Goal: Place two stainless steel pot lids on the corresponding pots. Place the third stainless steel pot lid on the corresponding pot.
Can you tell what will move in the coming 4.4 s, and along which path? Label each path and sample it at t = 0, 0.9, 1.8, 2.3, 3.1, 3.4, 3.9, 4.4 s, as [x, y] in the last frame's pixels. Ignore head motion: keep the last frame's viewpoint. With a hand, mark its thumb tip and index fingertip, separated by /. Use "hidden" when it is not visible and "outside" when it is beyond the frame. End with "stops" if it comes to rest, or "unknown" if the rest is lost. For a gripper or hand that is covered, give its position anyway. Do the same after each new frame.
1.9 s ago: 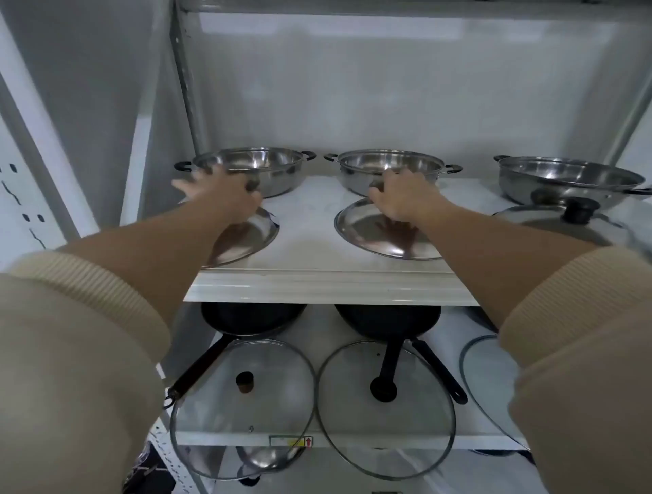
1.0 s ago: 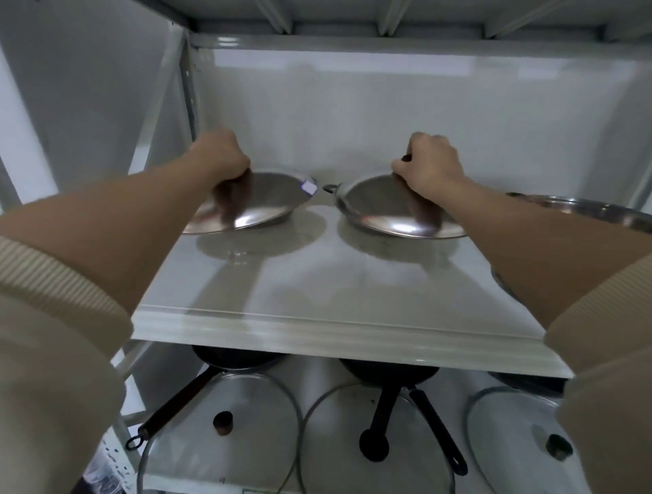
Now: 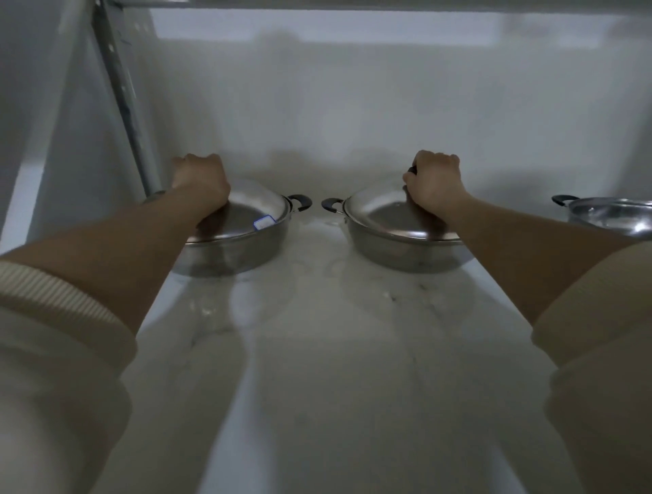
stainless steel lid with sticker: [224, 212] [226, 212] [211, 200] stops
stainless steel lid with black knob: [584, 323] [584, 323] [584, 323] [584, 323] [618, 272] [649, 225] outside outside
stainless steel pot: [616, 218] [616, 218] [616, 218] [616, 218] outside [646, 286] outside outside
left hand: [210, 174]/[209, 170] [212, 175]/[208, 171] [305, 164]/[296, 160] outside/[627, 218] outside outside outside outside
right hand: [418, 169]/[417, 180] [418, 175]/[417, 183] [426, 166]/[430, 157] outside outside outside outside outside

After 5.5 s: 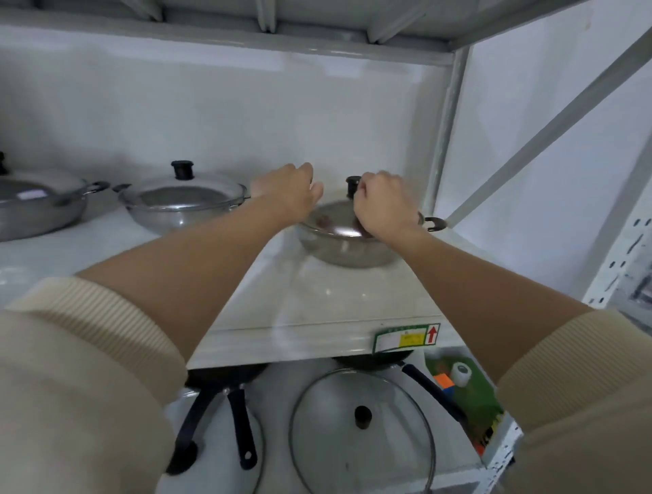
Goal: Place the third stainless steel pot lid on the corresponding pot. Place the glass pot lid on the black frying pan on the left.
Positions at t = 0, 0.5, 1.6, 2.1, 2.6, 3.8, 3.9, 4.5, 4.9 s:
glass lid with brown knob: hidden outside outside outside outside [42, 405] [45, 404] [41, 404] [35, 399]
black frying pan with brown handle: hidden [47, 365] [47, 365] [43, 367] [35, 371] [53, 418] [56, 416] [56, 415] [37, 416]
left hand: [315, 179]/[302, 178] outside outside outside outside outside outside outside outside
right hand: [367, 185]/[366, 187] [66, 235]/[82, 237] outside outside outside [9, 373]/[28, 365] [13, 374]/[30, 367] [14, 385]/[23, 363] [22, 408]/[32, 383]

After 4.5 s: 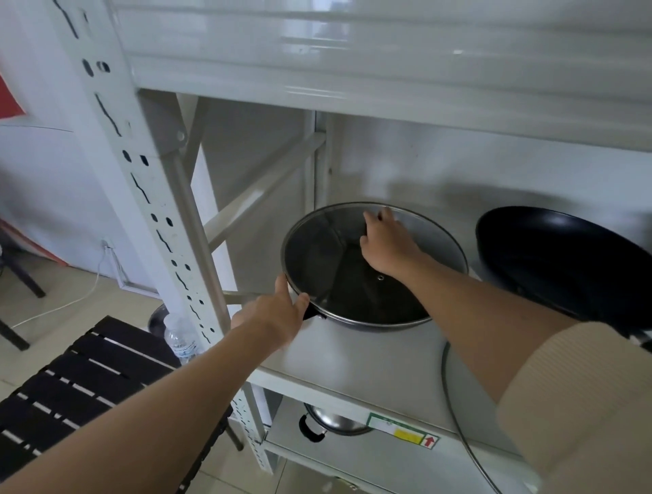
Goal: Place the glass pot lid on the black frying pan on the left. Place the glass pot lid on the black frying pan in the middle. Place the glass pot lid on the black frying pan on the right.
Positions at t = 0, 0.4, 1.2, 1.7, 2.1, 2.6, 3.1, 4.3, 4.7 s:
glass lid with tall black handle: [479, 418] [479, 418] [544, 432] [568, 471] [611, 395] [564, 298] [555, 308] [554, 294] [554, 294]
black frying pan with black handle: [565, 265] [565, 265] [561, 264] [575, 270] [579, 272] [564, 299] [561, 322] [546, 310] [546, 310]
left hand: [302, 296]/[288, 271] [367, 292]/[345, 274] [595, 391]/[563, 370] outside/[628, 404] outside/[649, 325] [626, 258]/[586, 246] [608, 268]/[580, 271] outside outside
right hand: [365, 233]/[365, 212] [418, 261]/[414, 235] outside outside outside outside outside outside outside

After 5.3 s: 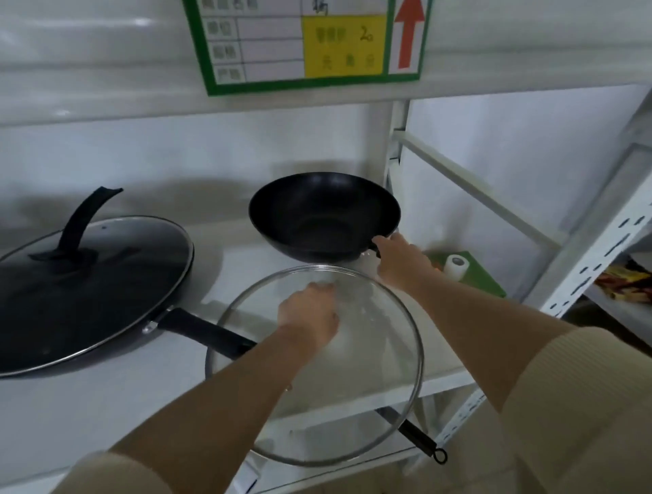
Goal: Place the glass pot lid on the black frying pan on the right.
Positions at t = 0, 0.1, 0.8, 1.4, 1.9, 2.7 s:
glass lid with brown knob: [315, 364] [314, 370] [363, 411] [344, 257] [313, 260] [319, 255]
black frying pan with black handle: [324, 216] [325, 217] [350, 230] [365, 237] [326, 264] [321, 272]
left hand: [327, 306]/[326, 293] [325, 306]/[324, 302] [333, 328]/[320, 336] [326, 199]/[311, 195] [323, 208]/[308, 193] [335, 219]/[326, 213]
right hand: [382, 262]/[375, 243] [389, 266]/[379, 247] [421, 295]/[413, 285] [409, 269]/[413, 291] [421, 253]/[416, 269] [416, 262]/[415, 264]

